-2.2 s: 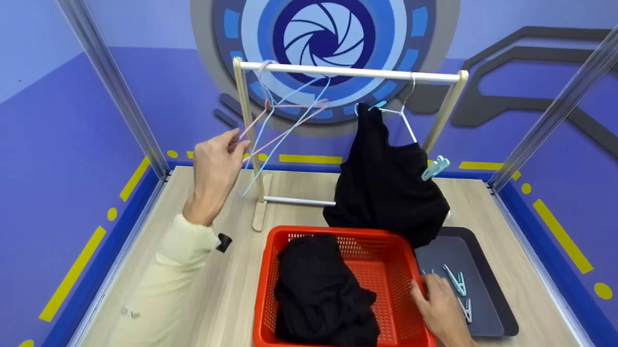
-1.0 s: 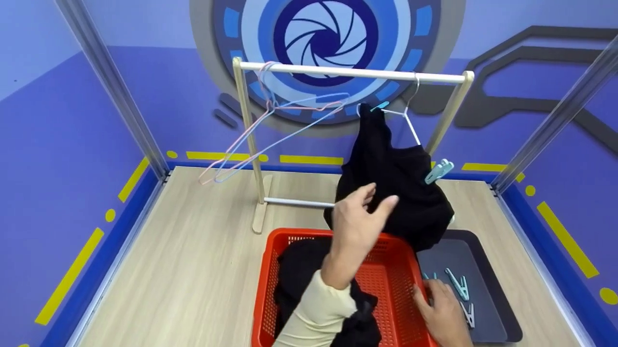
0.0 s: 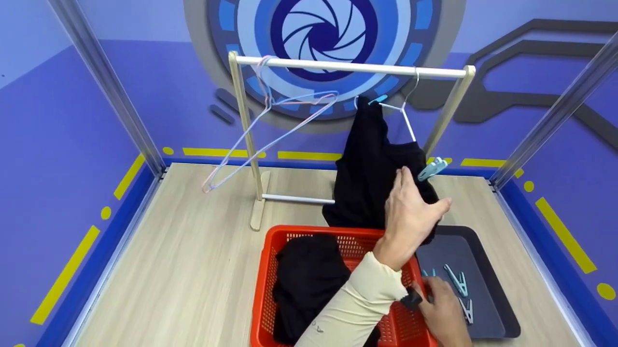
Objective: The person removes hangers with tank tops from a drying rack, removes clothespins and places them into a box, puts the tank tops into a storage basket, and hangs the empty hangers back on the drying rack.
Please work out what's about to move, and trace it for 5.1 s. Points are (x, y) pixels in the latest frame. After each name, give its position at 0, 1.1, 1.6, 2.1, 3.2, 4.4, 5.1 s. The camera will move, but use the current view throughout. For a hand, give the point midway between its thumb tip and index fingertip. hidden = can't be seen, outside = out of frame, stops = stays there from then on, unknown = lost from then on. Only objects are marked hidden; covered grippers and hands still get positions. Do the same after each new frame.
white hanger: (404, 118) (359, 116) (341, 116) (329, 109) (347, 216) (345, 233) (345, 233)
black tank top: (372, 178) (368, 197) (349, 183) (339, 180) (347, 222) stops
turquoise clothespin: (379, 99) (373, 105) (387, 112) (390, 95) (412, 236) (407, 255) (406, 252)
mint green clothespin: (433, 169) (348, 170) (306, 153) (280, 147) (276, 228) (277, 243) (277, 244)
left hand: (428, 185) (350, 190) (310, 178) (288, 172) (280, 245) (281, 257) unknown
right hand: (418, 286) (417, 285) (416, 285) (416, 285) (416, 284) (418, 281) (409, 259)

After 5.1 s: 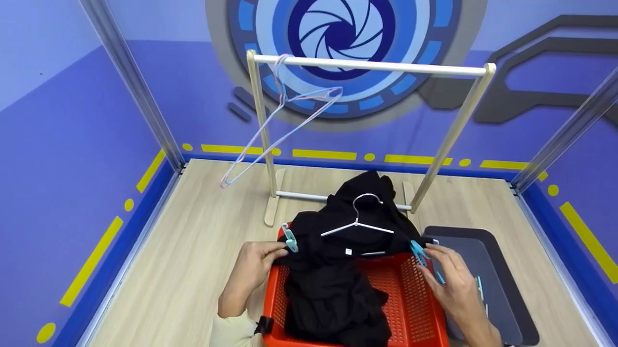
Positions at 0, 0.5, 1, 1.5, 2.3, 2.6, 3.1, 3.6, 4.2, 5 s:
turquoise clothespin: (419, 253) (420, 249) (423, 248) (437, 245) (451, 246) (462, 242) (460, 240) (452, 243) (443, 248) (439, 252)
right hand: (422, 259) (427, 256) (435, 254) (447, 253) (457, 248) (464, 241) (459, 239) (452, 242) (443, 252) (443, 257)

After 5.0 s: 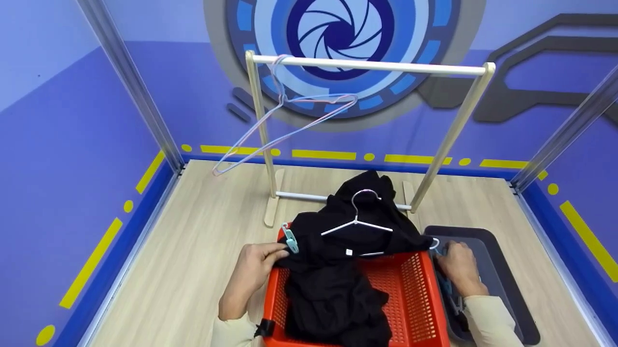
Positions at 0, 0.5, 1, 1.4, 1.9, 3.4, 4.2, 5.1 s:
right hand: (443, 257) (446, 244) (437, 230) (411, 231) (363, 238) (293, 242) (291, 244) (293, 237)

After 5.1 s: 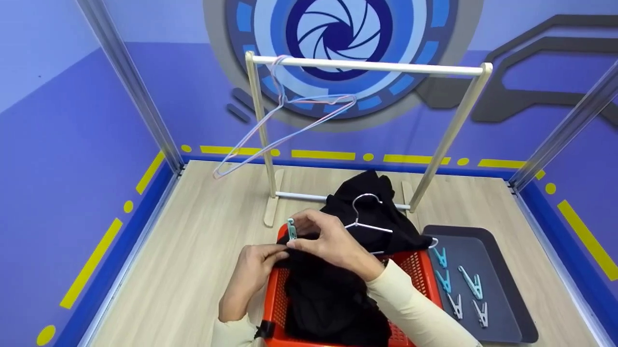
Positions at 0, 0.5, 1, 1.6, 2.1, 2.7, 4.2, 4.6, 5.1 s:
white hanger: (357, 230) (360, 229) (369, 225) (353, 229) (357, 230) stops
mint green clothespin: (292, 230) (301, 232) (318, 232) (357, 234) (389, 238) (414, 240) (463, 241) (463, 247) (465, 256)
right hand: (292, 237) (302, 238) (320, 238) (360, 237) (393, 239) (418, 240) (462, 235) (463, 244) (463, 256)

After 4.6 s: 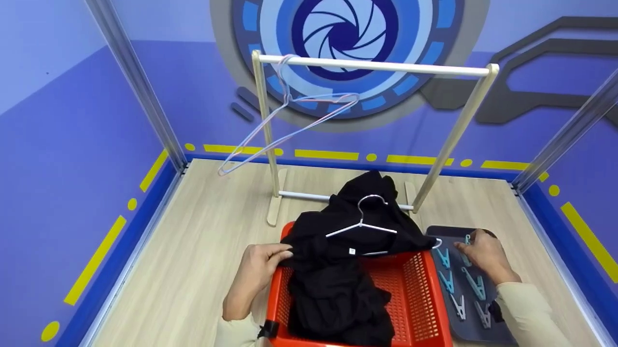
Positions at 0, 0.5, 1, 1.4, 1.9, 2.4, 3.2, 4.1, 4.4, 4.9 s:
white hanger: (361, 231) (361, 232) (362, 232) (361, 232) (361, 232) (361, 232) (363, 236) (362, 243) (365, 243) (386, 241)
mint green clothespin: (466, 248) (469, 257) (469, 259) (470, 259) stops
left hand: (298, 254) (298, 254) (298, 254) (298, 254) (298, 254) (298, 253) (298, 253) (315, 251) (315, 252) (305, 250)
right hand: (466, 245) (467, 257) (468, 261) (470, 258) (451, 227) (412, 227) (390, 239) (393, 246) (395, 247) (414, 243)

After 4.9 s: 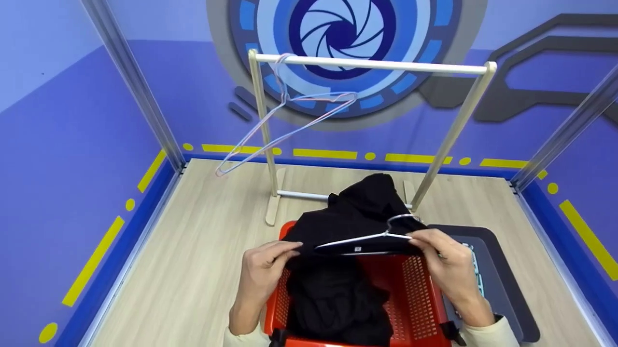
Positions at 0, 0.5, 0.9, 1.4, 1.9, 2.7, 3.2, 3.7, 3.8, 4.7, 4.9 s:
white hanger: (384, 240) (400, 235) (411, 229) (411, 223) (397, 225) (371, 240) (356, 245) (342, 240) (338, 240) (293, 230) (286, 223)
black tank top: (357, 222) (361, 221) (365, 221) (365, 224) (366, 224) (365, 224) (360, 225) (358, 229) (358, 228) (356, 238) (355, 237)
left hand: (304, 250) (300, 249) (299, 251) (295, 249) (307, 250) (323, 246) (321, 246) (310, 244) (305, 244) (255, 243) (254, 242)
right hand: (413, 242) (430, 236) (445, 229) (453, 227) (441, 227) (409, 241) (392, 245) (418, 239) (425, 237) (450, 233) (435, 238)

